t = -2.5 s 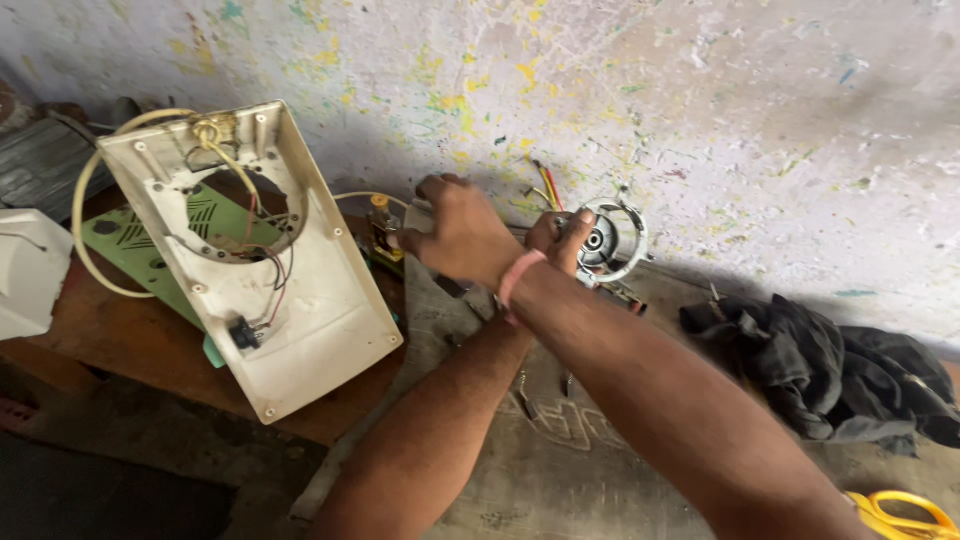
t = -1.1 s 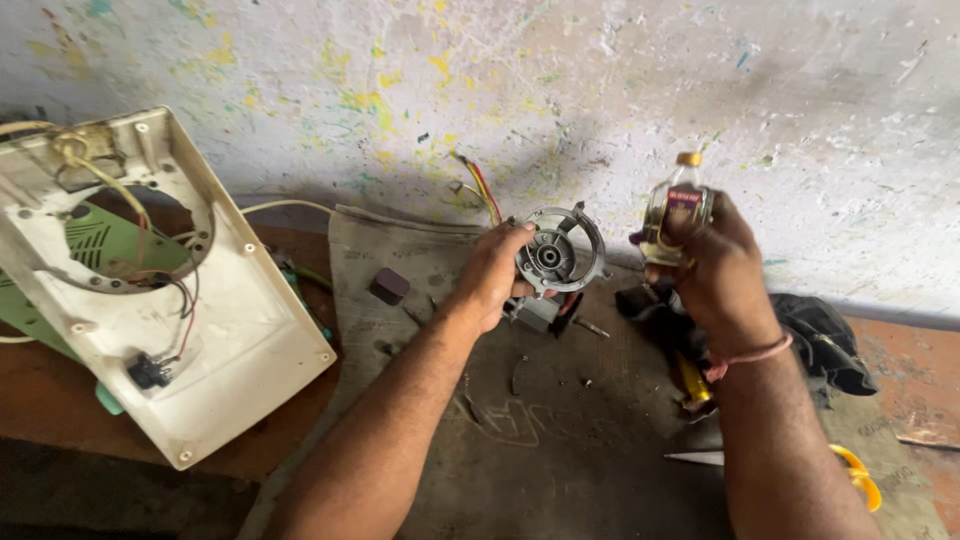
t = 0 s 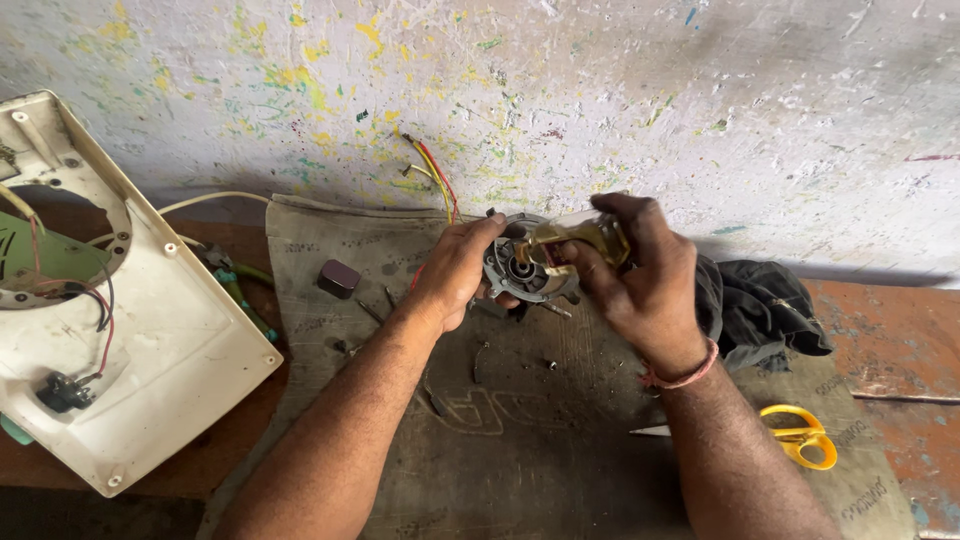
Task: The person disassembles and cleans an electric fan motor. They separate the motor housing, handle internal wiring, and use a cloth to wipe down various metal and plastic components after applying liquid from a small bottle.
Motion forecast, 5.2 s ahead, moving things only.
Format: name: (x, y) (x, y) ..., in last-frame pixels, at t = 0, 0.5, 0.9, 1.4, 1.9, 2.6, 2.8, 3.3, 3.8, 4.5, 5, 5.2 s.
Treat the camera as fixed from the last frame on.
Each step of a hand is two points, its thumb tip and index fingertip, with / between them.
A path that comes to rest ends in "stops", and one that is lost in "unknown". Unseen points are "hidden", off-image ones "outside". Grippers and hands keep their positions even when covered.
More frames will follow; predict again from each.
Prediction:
small glass oil bottle with yellow cap: (578, 243) (574, 233) (573, 235) (563, 240) (575, 237) (598, 198) (616, 197) (614, 204) (605, 211) (218, 154) (223, 213) (212, 219)
round metal motor end bracket: (522, 264) (523, 263) (524, 262) (522, 260) (524, 260) (516, 229) (504, 215) (422, 195) (417, 195) (424, 174) (413, 181) (414, 180)
left hand: (497, 219)/(521, 241) (494, 214)/(520, 236) (493, 215)/(518, 234) (493, 212)/(518, 234) (491, 213)/(517, 231) (472, 208)/(494, 198) (458, 205)/(480, 181) (368, 168)/(409, 185) (371, 178)/(410, 187) (417, 194)/(398, 176) (394, 171)/(408, 201) (388, 167)/(404, 194)
right hand: (568, 245)/(600, 202) (571, 239)/(604, 198) (566, 240)/(598, 200) (560, 244)/(594, 203) (574, 236)/(608, 195) (626, 209)/(637, 181) (630, 212)/(626, 181) (620, 220)/(616, 194) (612, 226)/(614, 195) (205, 149)/(229, 137) (209, 205)/(235, 183) (205, 213)/(228, 191)

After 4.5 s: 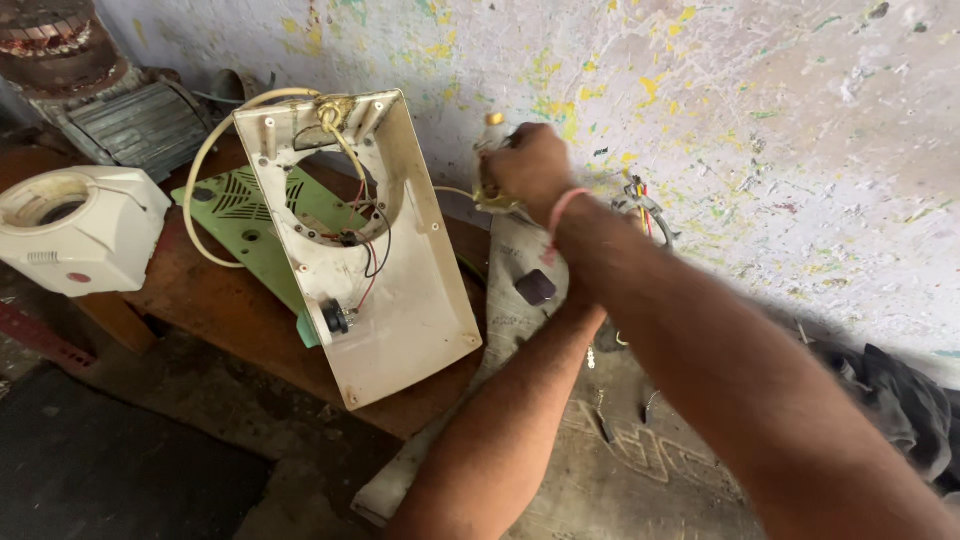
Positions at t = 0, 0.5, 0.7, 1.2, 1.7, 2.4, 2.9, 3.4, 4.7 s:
small glass oil bottle with yellow cap: (492, 165) (459, 210) (450, 212) (468, 216) stops
round metal motor end bracket: (648, 222) (643, 226) (643, 226) (657, 224) (661, 228) (869, 334) (920, 344) (894, 347) (915, 370)
black wiping rag: (847, 372) (847, 372) (847, 372) (847, 372) (873, 410) (945, 397) (934, 407) outside outside
left hand: (637, 238)/(621, 217) (633, 213)/(626, 242) (629, 209)/(624, 235) (612, 214)/(633, 224) (646, 207)/(652, 210) (859, 335)/(869, 297) (895, 362)/(918, 277) (946, 398)/(848, 258) (891, 417)/outside
right hand: (488, 159)/(502, 153) (454, 201)/(475, 188) (450, 206)/(469, 193) (541, 242)/(555, 205) (859, 393)/(900, 386) outside (897, 377)/(917, 338) (912, 380)/(958, 377) outside

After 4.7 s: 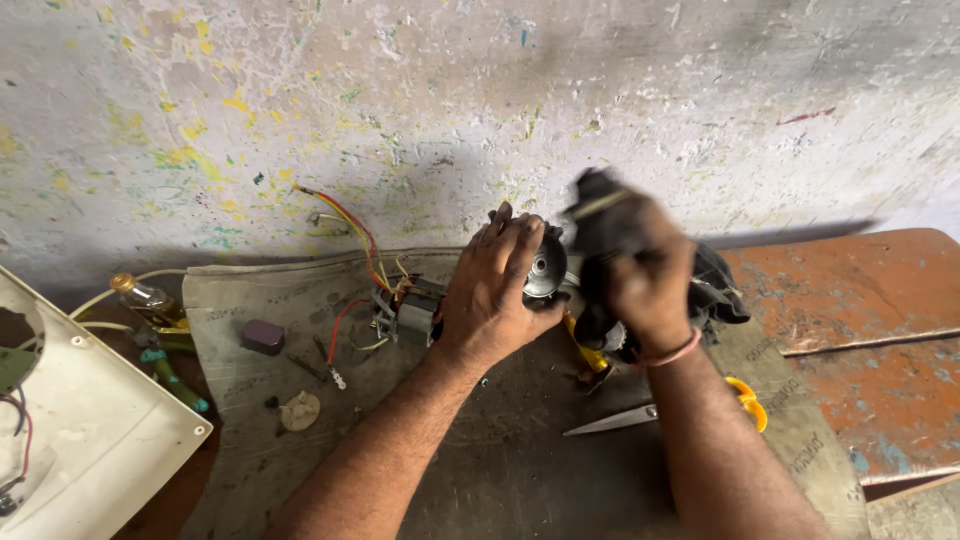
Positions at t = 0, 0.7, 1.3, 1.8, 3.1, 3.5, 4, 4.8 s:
round metal motor end bracket: (540, 262) (483, 233) (489, 246) (494, 250) (486, 246) (486, 247) (501, 261) (472, 243)
black wiping rag: (605, 247) (642, 264) (511, 252) (512, 263) (524, 256) (567, 252) (501, 274) (596, 267)
left hand: (566, 301)/(535, 224) (498, 252)/(401, 182) (442, 241)/(486, 211) (447, 245)/(493, 209) (436, 239)/(491, 234) (436, 245)/(467, 191) (472, 270)/(453, 194) (423, 250)/(431, 178)
right hand: (614, 250)/(598, 241) (665, 227)/(650, 215) (502, 290)/(496, 246) (502, 303)/(493, 286) (543, 285)/(520, 268) (584, 265)/(585, 237) (507, 326)/(499, 296) (633, 253)/(624, 226)

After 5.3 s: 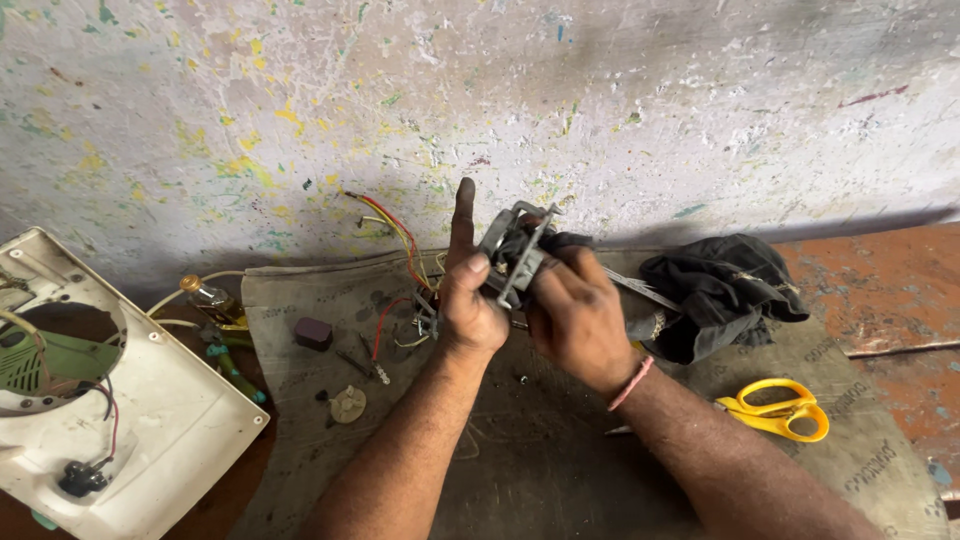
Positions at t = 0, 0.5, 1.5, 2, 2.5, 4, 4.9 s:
round metal motor end bracket: (518, 252) (526, 261) (510, 249) (525, 256) (529, 262) (529, 256) (496, 242)
black wiping rag: (552, 255) (531, 276) (536, 274) (529, 284) (528, 295) (527, 298) (589, 259)
left hand: (480, 264)/(468, 181) (495, 266)/(481, 189) (464, 251)/(463, 176) (487, 260)/(483, 189) (495, 266)/(495, 197) (494, 257)/(489, 189) (442, 237)/(476, 176)
right hand: (536, 297)/(530, 273) (534, 318)/(509, 289) (546, 304)/(557, 256) (537, 324)/(515, 281) (544, 327)/(527, 293) (546, 316)/(520, 256) (598, 286)/(599, 246)

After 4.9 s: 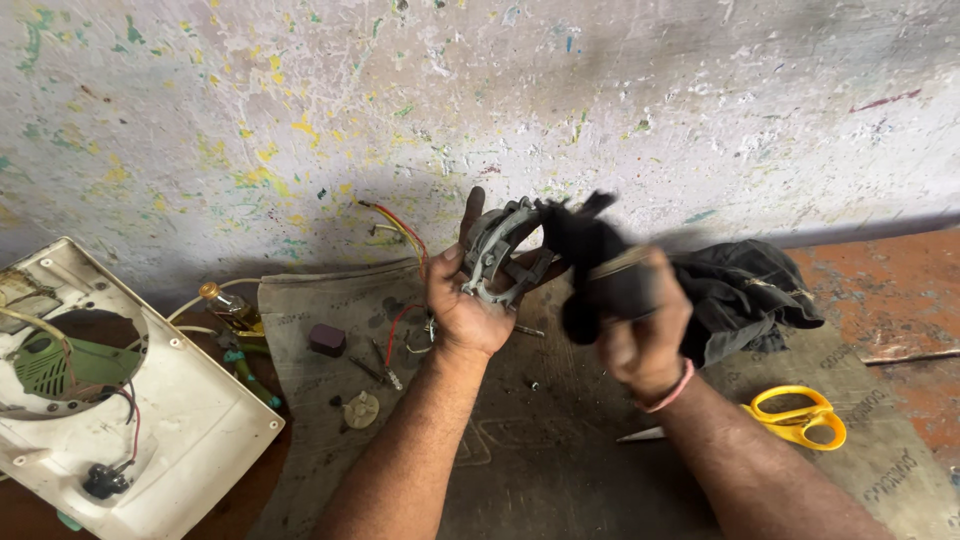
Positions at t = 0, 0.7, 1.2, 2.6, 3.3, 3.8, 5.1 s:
round metal motor end bracket: (506, 253) (529, 262) (495, 252) (552, 265) (558, 277) (512, 250) (540, 273)
black wiping rag: (597, 270) (541, 330) (594, 276) (560, 317) (590, 309) (654, 256) (562, 341)
left hand: (452, 249)/(486, 188) (486, 271)/(487, 197) (441, 245)/(500, 197) (528, 280)/(481, 199) (537, 285)/(526, 204) (463, 233)/(523, 212) (521, 256)/(500, 214)
right hand: (606, 296)/(607, 258) (555, 316)/(548, 328) (623, 279)/(605, 266) (576, 341)/(570, 338) (601, 273)/(586, 276) (641, 256)/(660, 248) (565, 308)/(538, 299)

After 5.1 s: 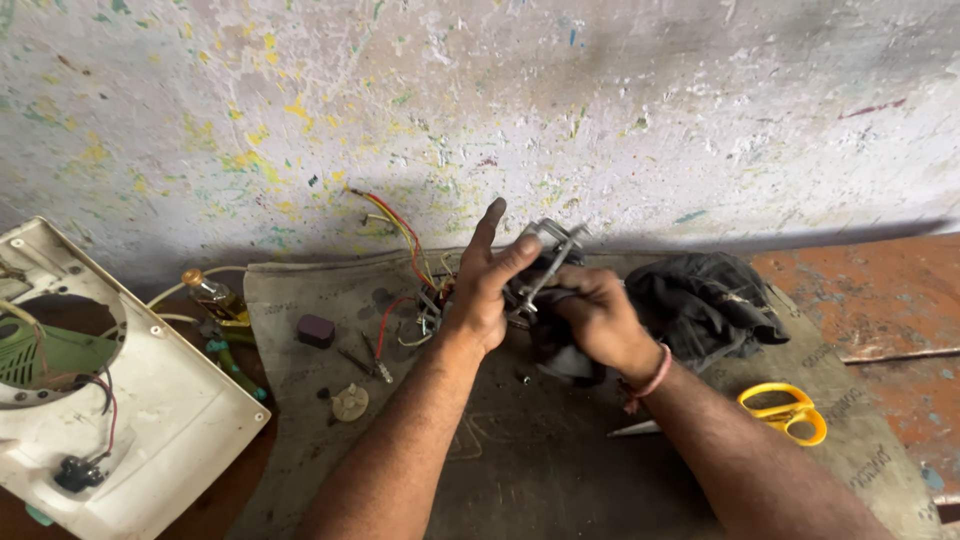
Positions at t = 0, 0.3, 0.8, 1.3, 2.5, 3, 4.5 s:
round metal motor end bracket: (543, 264) (530, 248) (541, 256) (543, 261) (551, 265) (528, 259) (546, 262)
black wiping rag: (562, 333) (631, 268) (578, 253) (573, 260) (577, 262) (619, 275) (591, 250)
left hand: (527, 245)/(503, 203) (507, 226)/(495, 201) (540, 243)/(491, 203) (539, 246)/(490, 202) (543, 249)/(490, 203) (516, 234)/(481, 197) (546, 253)/(483, 198)
right hand: (566, 299)/(540, 290) (657, 240)/(668, 218) (541, 314)/(531, 291) (546, 311)/(527, 293) (549, 322)/(544, 319) (656, 236)/(663, 229) (555, 311)/(539, 294)

